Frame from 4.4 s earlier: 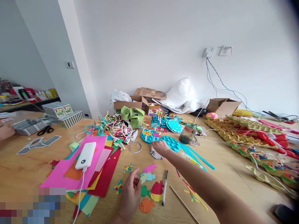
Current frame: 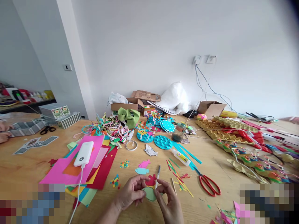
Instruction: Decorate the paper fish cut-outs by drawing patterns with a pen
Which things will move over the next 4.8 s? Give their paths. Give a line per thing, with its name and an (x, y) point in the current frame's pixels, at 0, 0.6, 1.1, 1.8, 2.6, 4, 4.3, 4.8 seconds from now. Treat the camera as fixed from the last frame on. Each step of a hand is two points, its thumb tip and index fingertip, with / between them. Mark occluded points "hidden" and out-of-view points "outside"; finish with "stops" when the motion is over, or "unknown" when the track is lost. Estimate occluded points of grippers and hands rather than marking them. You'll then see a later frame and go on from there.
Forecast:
light green paper fish: (149, 194) (150, 189) (150, 187) (150, 189) (151, 190) (157, 220) stops
wooden stick: (174, 187) (174, 187) (174, 187) (174, 187) (174, 187) (174, 187) (174, 187) (181, 217)
left hand: (147, 195)/(150, 180) (145, 186)/(146, 177) (145, 183)/(144, 174) (146, 184)/(145, 174) (147, 186)/(147, 175) (145, 208)/(153, 196) (145, 209)/(152, 197) outside
right hand: (156, 190)/(156, 181) (157, 190)/(158, 182) (158, 187)/(158, 181) (158, 187)/(158, 182) (162, 187)/(162, 182) (171, 192)/(171, 194) (179, 204)/(179, 198) (183, 214)/(180, 205)

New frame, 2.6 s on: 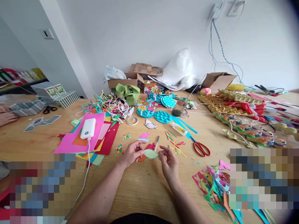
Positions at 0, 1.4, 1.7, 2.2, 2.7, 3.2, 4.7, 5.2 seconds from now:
light green paper fish: (150, 154) (154, 172) stops
pen: (156, 144) (156, 144) (156, 144) (156, 144) (156, 144) (159, 145) (159, 137) (159, 137)
wooden stick: (169, 148) (169, 148) (169, 148) (175, 167) (175, 181) stops
left hand: (147, 151)/(147, 143) (145, 166)/(152, 158) (146, 166)/(151, 158) (154, 180)/(153, 177) (155, 181)/(156, 177) (154, 169)/(155, 158) (154, 169)/(155, 159) (149, 163)/(152, 157)
right hand: (160, 151)/(160, 147) (168, 155)/(168, 156) (174, 162)/(174, 159) (176, 168)/(175, 163) (160, 151)/(160, 151) (160, 144)/(161, 145) (159, 146)/(153, 145) (157, 149)/(149, 147)

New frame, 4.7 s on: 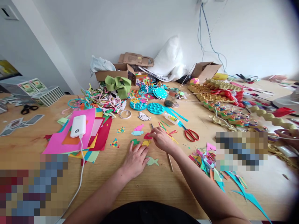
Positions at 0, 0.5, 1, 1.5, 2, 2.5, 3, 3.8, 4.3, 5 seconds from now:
left hand: (150, 158)/(150, 149) (145, 154)/(148, 147) (131, 149)/(137, 145) (134, 151)/(141, 152) (131, 148)/(139, 149) (131, 148)/(138, 143) (131, 148)/(137, 143) (131, 148)/(137, 142) (131, 147)/(137, 142) (132, 143)/(131, 133)
right hand: (154, 136)/(147, 136) (152, 139)/(144, 138) (152, 145)/(147, 144) (152, 146)/(147, 143) (150, 144)/(144, 141) (144, 131)/(140, 129) (147, 128)/(143, 126) (145, 130)/(140, 128) (145, 127)/(144, 127) (144, 126)/(142, 126)

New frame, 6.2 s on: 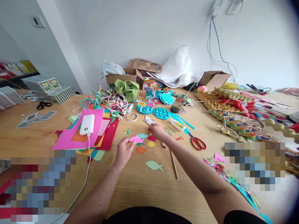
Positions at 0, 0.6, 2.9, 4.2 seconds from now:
pink paper fish: (135, 139) (136, 140) (136, 139) (156, 155)
wooden stick: (173, 162) (173, 162) (173, 162) (169, 143)
left hand: (135, 141)/(135, 141) (136, 141)/(135, 143) (137, 140)/(136, 140) (140, 149)/(147, 148)

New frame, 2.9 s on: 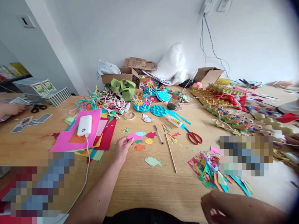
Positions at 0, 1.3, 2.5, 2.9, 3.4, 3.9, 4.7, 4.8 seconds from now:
pink paper fish: (134, 137) (154, 152) stops
pen: (158, 134) (158, 134) (158, 134) (158, 134) (159, 125) (178, 140) (187, 156) (189, 161)
wooden stick: (171, 153) (167, 139) (187, 149) (188, 142) (190, 147) stops
left hand: (135, 138)/(135, 138) (138, 146)/(146, 145) (138, 146)/(145, 146) (137, 146)/(145, 145) (137, 146)/(145, 145) (137, 145)/(144, 144) (132, 141)/(133, 130) (131, 141)/(131, 129)

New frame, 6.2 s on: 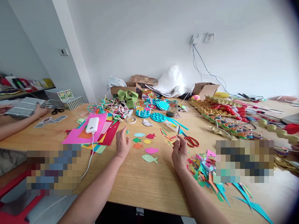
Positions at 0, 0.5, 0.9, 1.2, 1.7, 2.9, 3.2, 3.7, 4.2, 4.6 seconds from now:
pen: (178, 134) (179, 138) (178, 139) (176, 140) (168, 141) (167, 142) (168, 140) (168, 140) (168, 139) (176, 133)
left hand: (127, 137)/(127, 127) (116, 133)/(113, 124) (116, 132)/(112, 124) (115, 132)/(111, 124) (115, 132)/(112, 124) (122, 132)/(122, 125) (123, 132)/(123, 125) stops
right hand: (177, 141)/(176, 137) (173, 142)/(174, 138) (174, 142)/(173, 140) (172, 143)/(172, 141) (166, 146)/(165, 143) (161, 148)/(158, 145) (162, 147)/(159, 145) (162, 147)/(159, 145) (161, 147)/(159, 144) (167, 139)/(167, 135)

